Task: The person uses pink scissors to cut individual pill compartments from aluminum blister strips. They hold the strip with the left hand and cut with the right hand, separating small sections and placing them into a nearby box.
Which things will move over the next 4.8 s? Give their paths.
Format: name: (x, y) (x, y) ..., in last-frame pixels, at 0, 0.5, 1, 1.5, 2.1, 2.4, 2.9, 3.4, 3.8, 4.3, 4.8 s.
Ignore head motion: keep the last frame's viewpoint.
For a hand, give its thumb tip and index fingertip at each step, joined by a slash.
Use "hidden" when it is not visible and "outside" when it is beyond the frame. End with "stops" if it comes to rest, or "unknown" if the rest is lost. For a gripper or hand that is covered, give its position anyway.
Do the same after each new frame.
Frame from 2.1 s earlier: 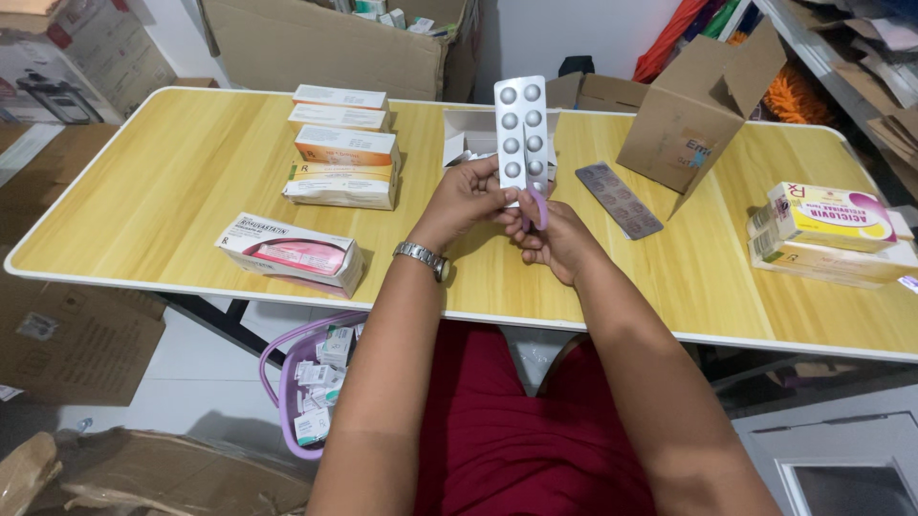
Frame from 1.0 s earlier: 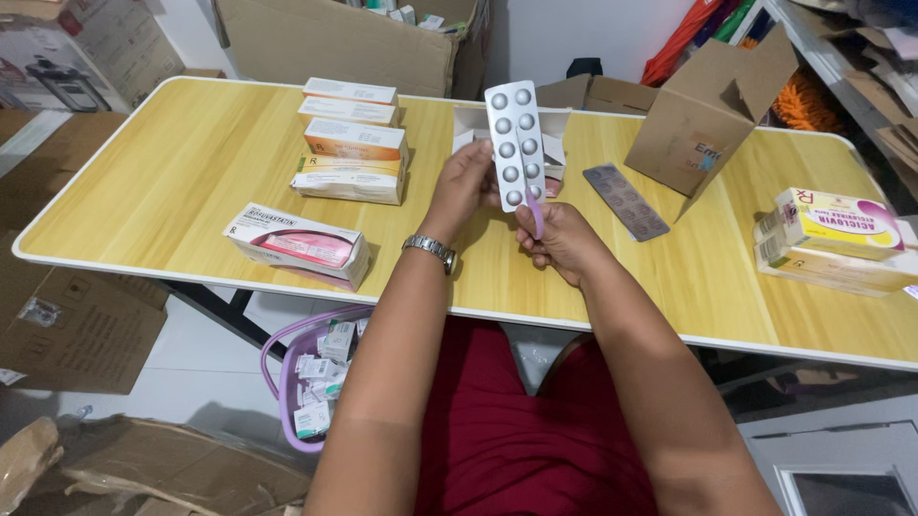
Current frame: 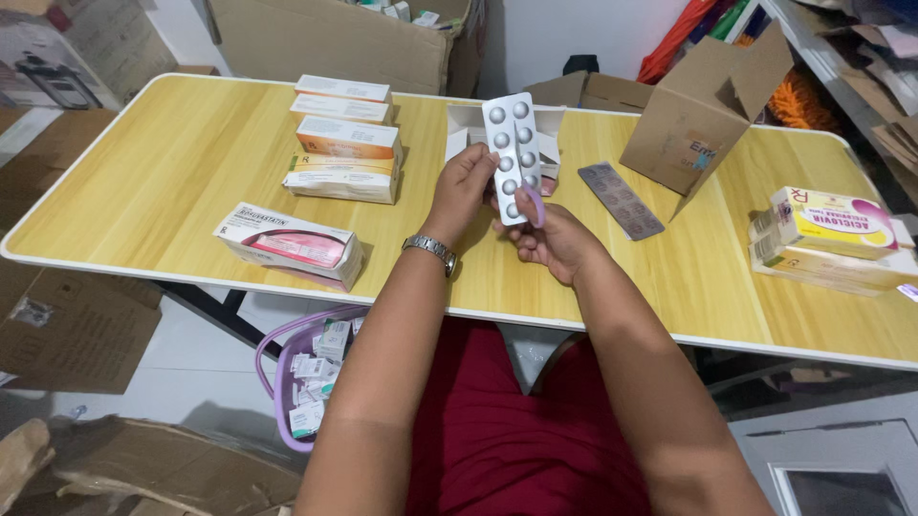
pink scissors: (529, 192) (531, 195) (534, 193) (534, 195) (541, 186) (543, 184) (540, 186) (538, 184) (518, 201) (514, 184) (510, 181)
silver blister pack: (512, 158) (513, 161) (516, 158) (519, 163) (526, 176) (525, 178) (525, 180) (517, 179) (457, 131) (470, 137) (465, 137)
single-row silver blister strip: hidden hidden hidden hidden hidden hidden hidden (540, 133) (509, 175) (474, 223) (474, 223)
left hand: (495, 155)/(499, 174) (494, 161)/(500, 177) (495, 158)/(500, 178) (500, 160)/(501, 179) (509, 175)/(517, 184) (510, 176)/(520, 185) (512, 174)/(517, 185) (510, 172)/(512, 185) (447, 134)/(442, 130) (460, 142)/(460, 135) (456, 146)/(462, 138)
right hand: (520, 193)/(500, 209) (523, 199)/(523, 212) (526, 195)/(510, 207) (526, 197)/(507, 213) (536, 186)/(517, 196) (539, 183)/(520, 193) (532, 187)/(524, 203) (532, 188)/(519, 210) (505, 212)/(491, 219) (504, 184)/(494, 213) (500, 181)/(496, 214)

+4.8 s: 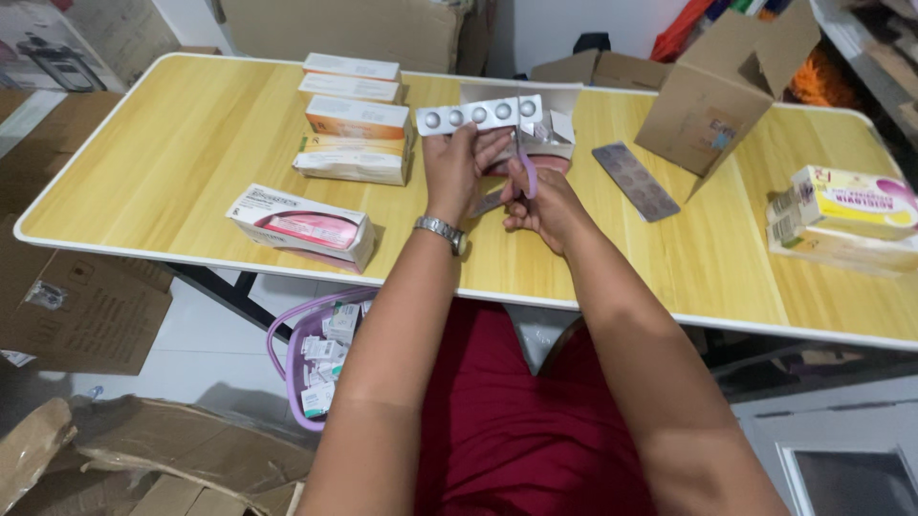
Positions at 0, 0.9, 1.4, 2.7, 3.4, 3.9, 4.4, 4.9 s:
pink scissors: (525, 161) (524, 164) (515, 170) (518, 166) (522, 167) (509, 177) (509, 176) (516, 168)
left hand: (471, 123)/(477, 115) (474, 125)/(463, 96) (473, 120)/(457, 100) (489, 128)/(480, 106) (452, 115)/(466, 107) (439, 113)/(452, 100) (461, 117)/(476, 109) (469, 121)/(482, 112)
right hand: (515, 160)/(510, 194) (511, 167)/(511, 196) (505, 176)/(505, 203) (505, 174)/(514, 204) (509, 170)/(517, 201) (501, 187)/(506, 214) (501, 183)/(506, 211) (508, 172)/(509, 207)

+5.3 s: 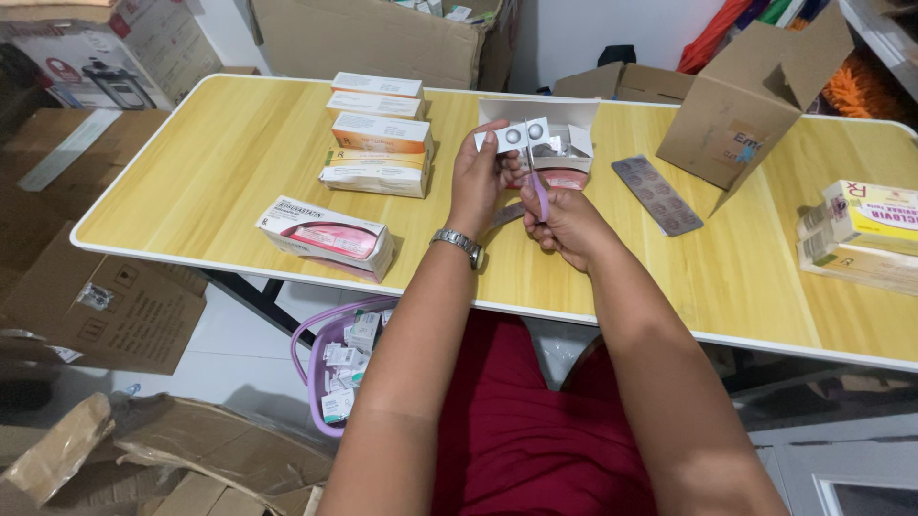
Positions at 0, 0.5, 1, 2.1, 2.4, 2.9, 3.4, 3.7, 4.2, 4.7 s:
pink scissors: (536, 182) (540, 180) (532, 187) (534, 184) (552, 171) (568, 166) (605, 150) (596, 154) (546, 184) (537, 184)
silver blister pack: (512, 136) (493, 130) (506, 132) (508, 138) hidden hidden hidden hidden hidden hidden
single-row silver blister strip: (508, 214) (508, 214) (508, 214) (508, 214) (508, 214) (536, 200) (538, 152) (542, 176) (495, 115) (515, 145)
left hand: (490, 132)/(505, 122) (479, 131)/(492, 116) (494, 134)/(496, 128) (508, 137)/(513, 131) (500, 132)/(508, 106) (528, 196)/(515, 200) (519, 160)/(527, 150) (525, 179)/(531, 169) (485, 132)/(488, 116) (508, 150)/(507, 138)
right hand: (526, 187)/(534, 218) (527, 186)/(530, 217) (522, 196)/(530, 221) (522, 193)/(532, 221) (536, 175)/(541, 205) (552, 171)/(550, 174) (579, 159)/(589, 151) (562, 168)/(605, 145) (523, 206)/(527, 207) (527, 200)/(534, 222)

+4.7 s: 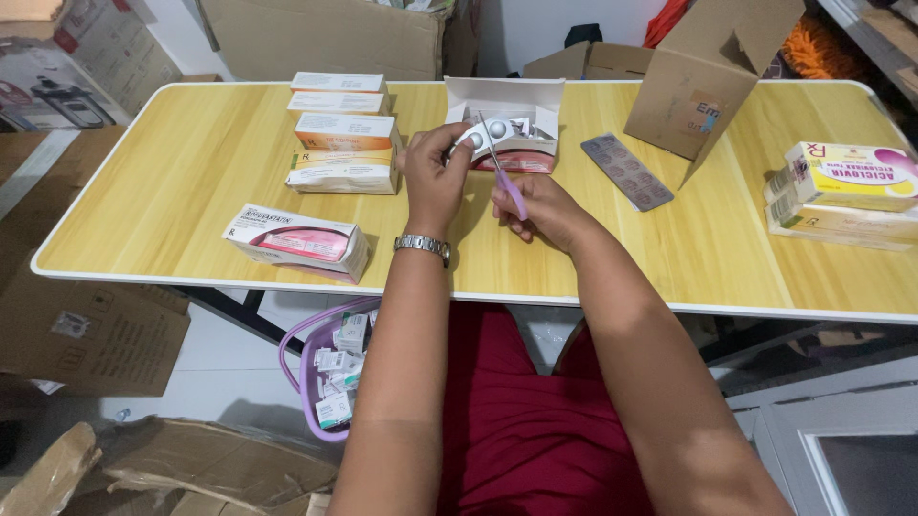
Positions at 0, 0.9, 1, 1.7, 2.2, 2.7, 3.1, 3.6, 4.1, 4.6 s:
single-row silver blister strip: (478, 139) (485, 131) (486, 131) (461, 118) (477, 131) (480, 133) (480, 134) (478, 129) (462, 129) (471, 128)
left hand: (471, 144)/(469, 133) (473, 145)/(479, 113) (468, 154)/(477, 111) (464, 137)/(438, 84) (478, 153)/(472, 114) (481, 152)/(462, 118) (484, 148)/(460, 123) (455, 154)/(451, 133) (453, 147)/(448, 139) (459, 153)/(457, 148)

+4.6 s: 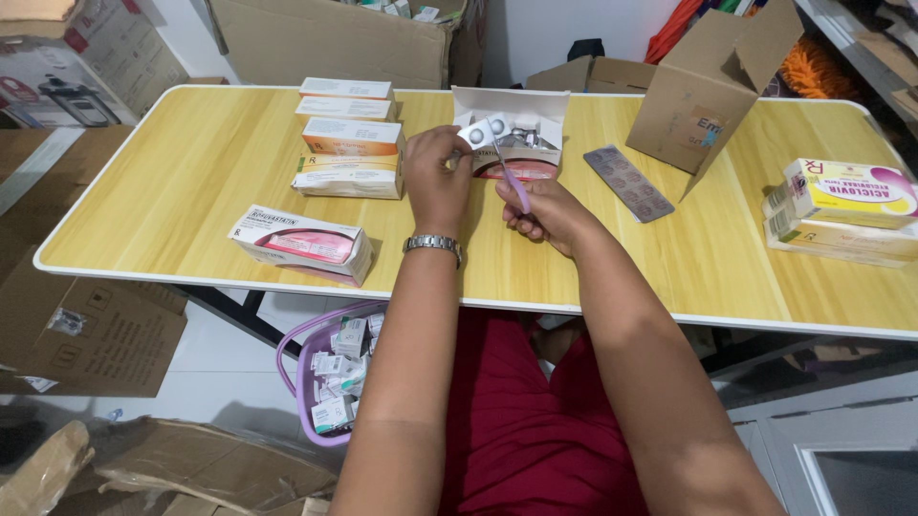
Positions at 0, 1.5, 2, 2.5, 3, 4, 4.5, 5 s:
pink scissors: (509, 175) (507, 179) (508, 177) (510, 173) (510, 174) (516, 168) (532, 164) (696, 159)
left hand: (466, 157)/(465, 152) (464, 150)/(452, 129) (483, 152)/(459, 109) (482, 143)/(446, 108) (484, 140)/(447, 108) (472, 134)/(473, 131) (493, 140)/(502, 128) (625, 219)/(637, 202)
right hand: (502, 183)/(511, 214) (498, 187)/(509, 218) (500, 183)/(510, 216) (504, 177)/(510, 204) (501, 180)/(514, 209) (503, 179)/(514, 206) (518, 169)/(515, 185) (657, 138)/(660, 148)

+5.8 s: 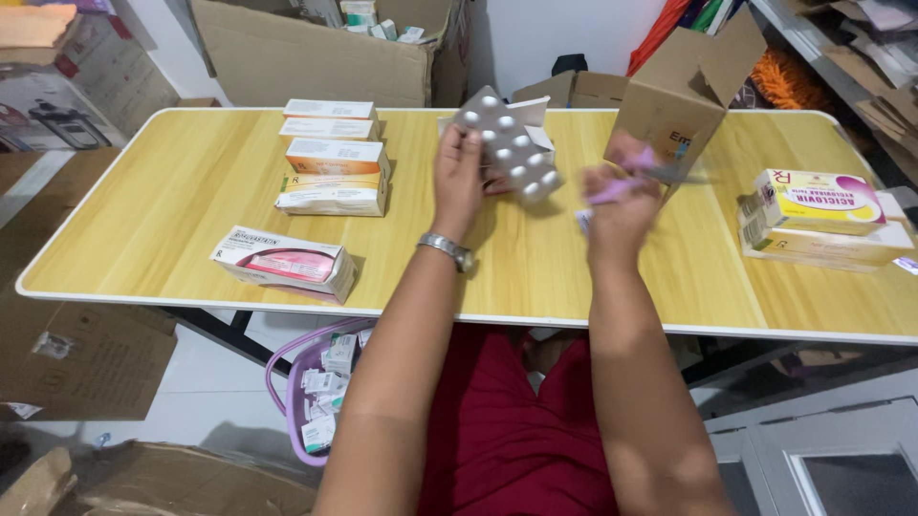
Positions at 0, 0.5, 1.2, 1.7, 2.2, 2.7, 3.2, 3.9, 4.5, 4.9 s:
pink scissors: (641, 175) (559, 148) (498, 198) (505, 193) (504, 195) (502, 195) (502, 197) (510, 187) stops
silver blister pack: (508, 145) (496, 121) (454, 86) (469, 92) (470, 96) (469, 96) (466, 94) (483, 106) (499, 117) (497, 116)
left hand: (476, 134)/(487, 128) (494, 166)/(486, 132) (456, 136)/(444, 105) (469, 142)/(457, 110) (468, 143)/(456, 114) (469, 143)/(455, 115) (468, 142)/(456, 111) (480, 151)/(471, 120) (494, 159)/(490, 127) (492, 157)/(489, 126)
right hand: (583, 174)/(625, 148) (525, 169)/(542, 149) (490, 218)/(498, 234) (494, 207)/(502, 230) (494, 208)/(504, 229) (492, 210)/(504, 233) (489, 211)/(502, 231) (502, 195)/(509, 222) (506, 188)/(494, 203) (503, 190)/(492, 201)

